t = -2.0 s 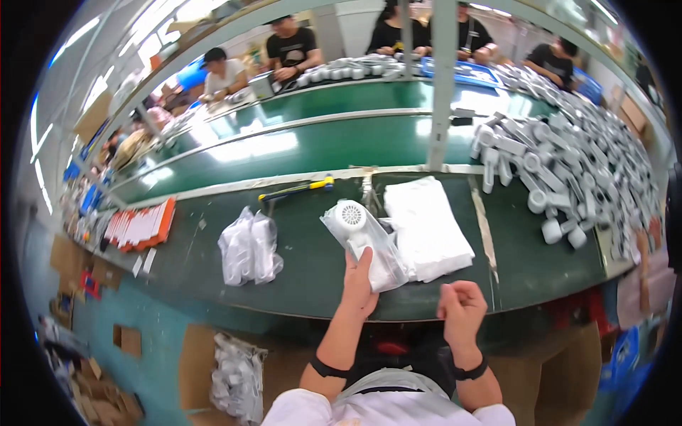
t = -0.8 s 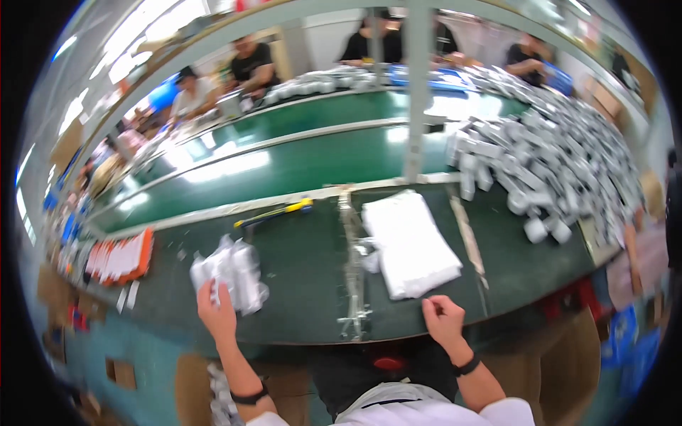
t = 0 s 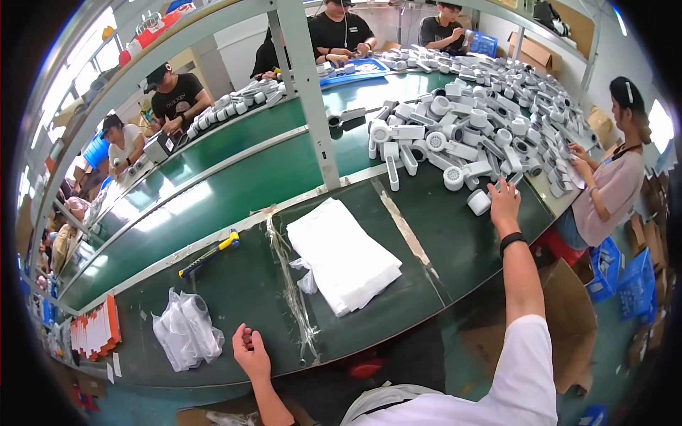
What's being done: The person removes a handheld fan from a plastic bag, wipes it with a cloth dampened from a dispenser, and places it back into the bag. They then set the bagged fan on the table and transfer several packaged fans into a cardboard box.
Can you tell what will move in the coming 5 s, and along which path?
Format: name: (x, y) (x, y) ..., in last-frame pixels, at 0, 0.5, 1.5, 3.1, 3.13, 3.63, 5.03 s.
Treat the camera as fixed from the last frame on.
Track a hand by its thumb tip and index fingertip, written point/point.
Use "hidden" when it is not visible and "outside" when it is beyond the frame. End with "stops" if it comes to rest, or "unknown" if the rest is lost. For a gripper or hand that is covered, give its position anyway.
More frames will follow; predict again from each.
white handheld fan: (483, 199) (476, 200) (417, 291) (407, 308) (405, 310) (382, 309) (406, 322)
left hand: (253, 333)/(243, 325) (254, 327)/(247, 318) (356, 276)/(354, 273) (357, 274)/(357, 271) (356, 273)/(357, 270) (344, 277)/(350, 273) (368, 287)/(364, 282)
right hand: (494, 197)/(491, 188) (487, 210)/(491, 199) (420, 307)/(423, 290) (414, 320)/(411, 306) (413, 321)/(410, 307) (397, 323)/(390, 304) (421, 335)/(413, 317)

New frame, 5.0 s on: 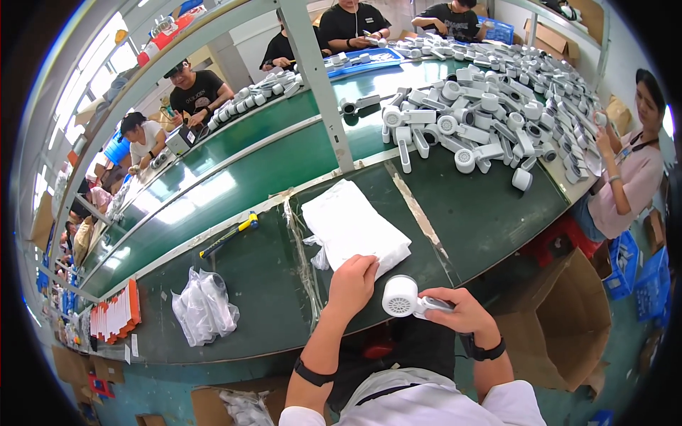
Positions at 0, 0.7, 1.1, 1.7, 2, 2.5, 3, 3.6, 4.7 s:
white handheld fan: (412, 300) (398, 310) (385, 298) (385, 301) (395, 318) (376, 315) (385, 299) (394, 280) (399, 272)
clear plastic bag: (359, 234) (360, 240) (359, 239) (358, 241) (358, 242) (361, 253) (361, 248) (362, 244) (366, 241)
left hand: (377, 265)/(374, 260) (371, 281)/(371, 276) (357, 284)/(359, 279) (350, 271)/(354, 270) (355, 263)/(358, 262) (354, 269)/(358, 267) (358, 277)/(360, 275) (367, 285)/(365, 278) (377, 277)/(377, 273)
right hand: (427, 315)/(420, 296) (417, 320)/(410, 296) (404, 307)/(394, 276) (404, 307)/(383, 280) (413, 328)/(393, 300) (392, 325)/(376, 297) (400, 306)/(393, 266) (402, 287)/(398, 262) (402, 281)/(404, 257)

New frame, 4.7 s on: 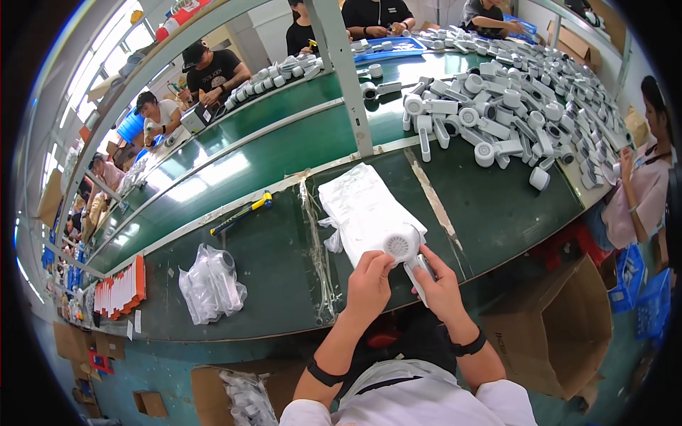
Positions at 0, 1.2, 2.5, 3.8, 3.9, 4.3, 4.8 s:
white handheld fan: (411, 261) (362, 258) (379, 246) (393, 242) (396, 241) (366, 265) (335, 271)
clear plastic bag: (382, 227) (365, 237) (380, 240) (381, 234) (385, 233) (359, 258) (340, 259)
left hand: (390, 264)/(391, 260) (347, 255)/(363, 258) (375, 261)/(374, 252) (361, 272)/(359, 263) (359, 275)/(358, 266) (334, 253)/(374, 244) (335, 256)/(344, 247)
right hand: (415, 270)/(418, 246) (410, 275)/(410, 271) (378, 300)/(396, 253) (405, 265)/(406, 248) (406, 264)/(407, 248) (393, 274)/(387, 267) (401, 285)/(398, 286)

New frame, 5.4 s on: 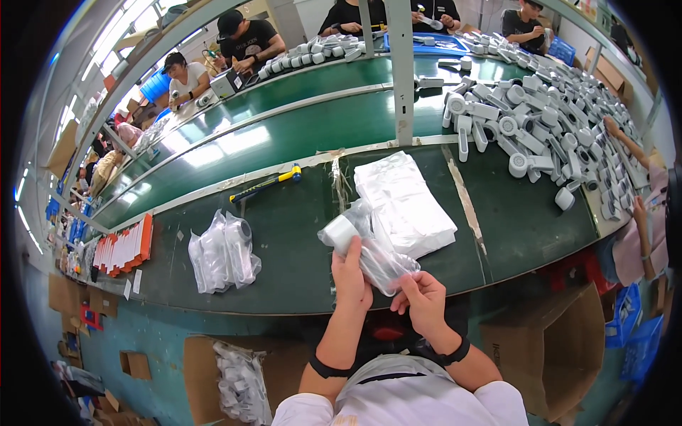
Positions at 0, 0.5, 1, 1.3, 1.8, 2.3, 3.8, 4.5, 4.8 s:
white handheld fan: (360, 251) (349, 253) (300, 265) (178, 274) (198, 261) (192, 270) stops
clear plastic bag: (368, 250) (357, 254) (306, 272) (181, 276) (198, 262) (192, 272) stops
white handheld fan: (529, 164) (529, 164) (529, 164) (529, 164) (529, 164) (529, 164) (454, 259) (472, 272) (441, 281)
left hand: (355, 238)/(352, 231) (356, 246)/(357, 235) (311, 276)/(286, 247) (191, 278)/(157, 269) (194, 267)/(180, 261) (388, 251)/(389, 242) (416, 238)/(417, 231) (422, 240)/(420, 236) (416, 246)/(415, 242)
right hand: (404, 277)/(399, 281) (407, 277)/(411, 269) (381, 300)/(380, 295) (405, 285)/(405, 284) (398, 287)/(400, 287) (518, 194)/(527, 184) (430, 270)/(437, 256) (462, 288)/(467, 264) (445, 294)/(456, 250)

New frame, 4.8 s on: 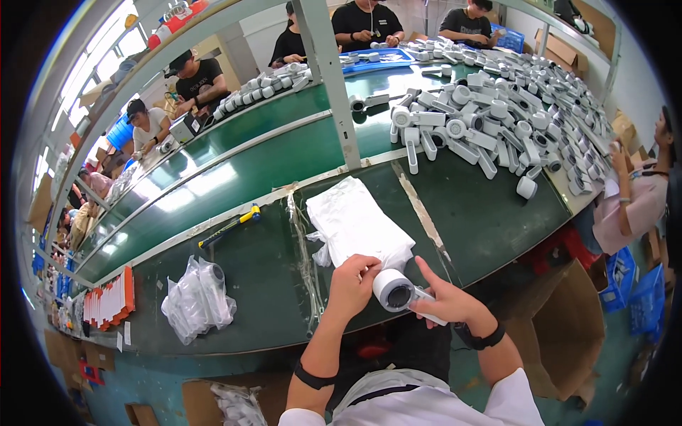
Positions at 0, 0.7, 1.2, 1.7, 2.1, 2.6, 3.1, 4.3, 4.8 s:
white handheld fan: (406, 296) (404, 278) (405, 270) (381, 283) (334, 284) (231, 276) stops
clear plastic bag: (368, 234) (371, 244) (400, 253) (382, 271) (345, 281) (233, 274) (227, 279) (232, 283) (232, 283)
white handheld fan: (460, 149) (460, 149) (460, 149) (460, 149) (460, 149) (460, 149) (460, 149) (483, 175) (449, 269)
left hand: (375, 267)/(374, 263) (385, 279)/(387, 274) (401, 309)/(403, 303) (378, 287)/(380, 277) (347, 286)/(346, 274) (240, 295)/(223, 288) (241, 297)/(217, 291) (371, 270)/(369, 264) (377, 271)/(370, 262)
right hand: (412, 308)/(419, 263) (404, 288)/(411, 264) (404, 270)/(408, 254) (397, 281)/(384, 272) (387, 298)/(387, 292) (390, 297)/(389, 296) (385, 305)/(385, 304) (501, 183)/(493, 187) (441, 303)/(439, 277)

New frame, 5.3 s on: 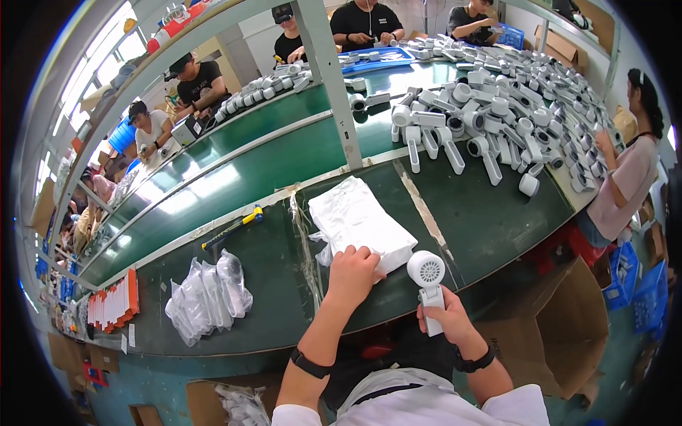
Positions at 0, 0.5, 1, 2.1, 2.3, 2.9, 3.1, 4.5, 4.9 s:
white handheld fan: (429, 288) (416, 297) (407, 294) (401, 293) (395, 296) (393, 295) (389, 293) (411, 268) (373, 280)
clear plastic bag: hidden (365, 234) (367, 238) (367, 235) (366, 235) (366, 237) (365, 238) (411, 262) (376, 270)
left hand: (379, 268)/(374, 262) (369, 255)/(369, 251) (363, 261)/(366, 250) (370, 268)/(373, 265) (366, 267)/(370, 265) (358, 277)/(364, 272) (362, 274)/(366, 267) (398, 306)/(399, 293) (363, 282)/(379, 273)
right hand: (424, 311)/(422, 295) (414, 314)/(412, 303) (411, 305)/(410, 272) (405, 304)/(390, 289) (400, 308)/(383, 291) (395, 308)/(380, 281) (390, 307)/(385, 274) (413, 267)/(408, 259) (394, 280)/(388, 274)

